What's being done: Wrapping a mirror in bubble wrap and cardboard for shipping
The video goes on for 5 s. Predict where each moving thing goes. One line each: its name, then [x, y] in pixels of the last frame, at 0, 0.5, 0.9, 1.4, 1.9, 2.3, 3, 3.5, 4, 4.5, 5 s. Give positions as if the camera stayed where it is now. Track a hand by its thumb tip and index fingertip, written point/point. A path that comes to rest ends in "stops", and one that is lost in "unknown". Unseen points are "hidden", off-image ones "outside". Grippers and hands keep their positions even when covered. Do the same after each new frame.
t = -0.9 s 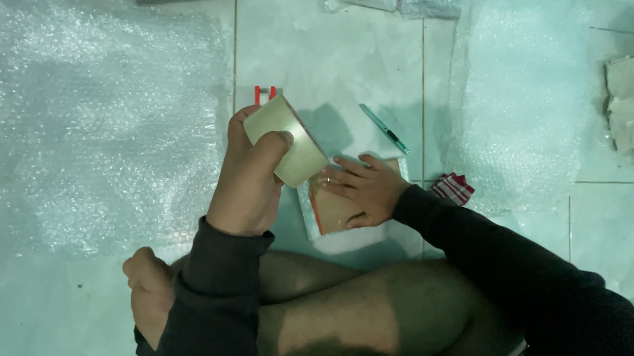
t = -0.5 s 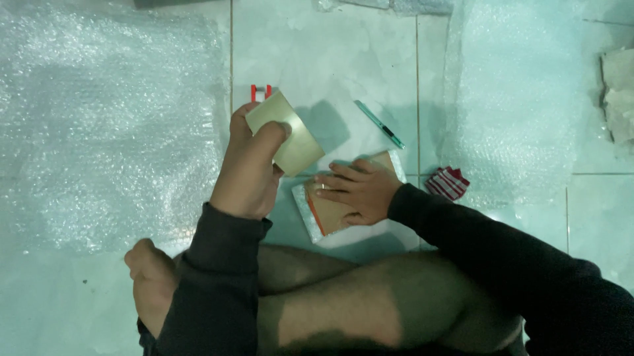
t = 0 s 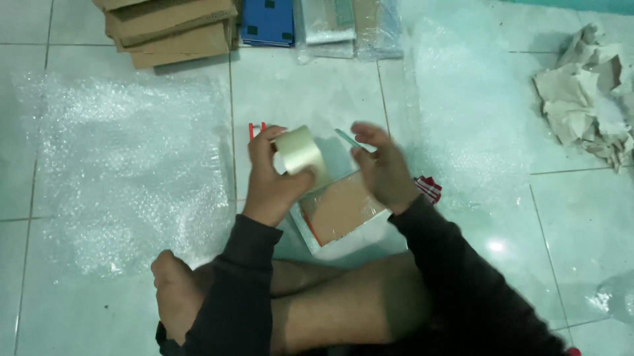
clear packing tape roll: [300, 158] [336, 168] [321, 146] [306, 125] stops
blue-framed mirror with taped cardboard: [342, 210] [342, 210] [342, 210] [335, 202] [346, 204] [350, 205] [367, 149] [343, 182] [316, 173] stops
left hand: [309, 174]/[286, 132] [348, 183]/[333, 136] [314, 184]/[278, 161] [295, 194]/[291, 193] [303, 202]/[291, 194] [314, 192]/[296, 186] [309, 151]/[311, 144] [309, 177]/[301, 165] [300, 162]/[269, 157] [292, 163]/[266, 161] [292, 176]/[249, 162]
right hand: [355, 153]/[353, 131] [343, 171]/[343, 128] [321, 163]/[328, 128] [322, 184]/[328, 161] [326, 194]/[332, 167] [338, 199]/[332, 187] [338, 174]/[350, 177] [370, 166]/[383, 157] [338, 164]/[357, 153] [346, 168]/[356, 158] [365, 159]/[370, 155]

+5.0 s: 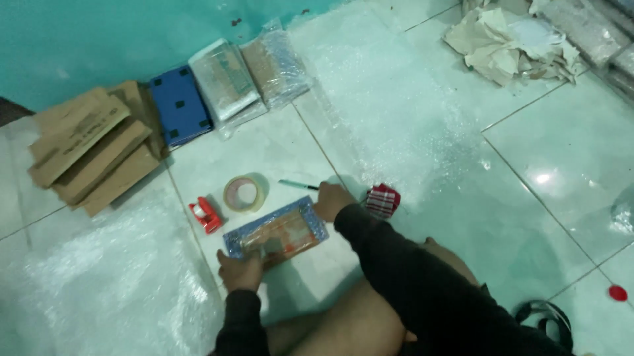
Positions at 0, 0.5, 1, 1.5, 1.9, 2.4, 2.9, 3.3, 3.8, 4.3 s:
clear packing tape roll: [245, 193] [245, 193] [245, 193] [245, 193] [245, 193] [245, 193] [251, 214] [218, 203] [205, 196] [205, 196]
blue-framed mirror with taped cardboard: [276, 235] [290, 261] stops
green utility knife: [300, 185] [300, 185] [300, 185] [300, 185] [300, 185] [342, 197] [412, 222] [463, 217] [384, 253] [363, 254]
bubble wrap sheet: [386, 99] [386, 99] [386, 99] [386, 99] [386, 99] [386, 99] [386, 99] [386, 99] [386, 99] [369, 103]
left hand: [256, 250]/[218, 254] [346, 334]/[326, 307] outside/[391, 346] [375, 338]/[366, 335] [347, 333]/[331, 319] [322, 317]/[315, 295] [265, 238]/[239, 221] [234, 216]/[219, 213] [328, 188]/[313, 174] [348, 164]/[326, 159]
right hand: [316, 205]/[323, 196] [354, 267]/[365, 264] [427, 342]/[450, 338] outside/[398, 355] [378, 274]/[380, 250] [358, 210]/[357, 202] [435, 226]/[442, 243] [484, 224]/[476, 238] [409, 257]/[410, 253] [444, 133]/[455, 128]

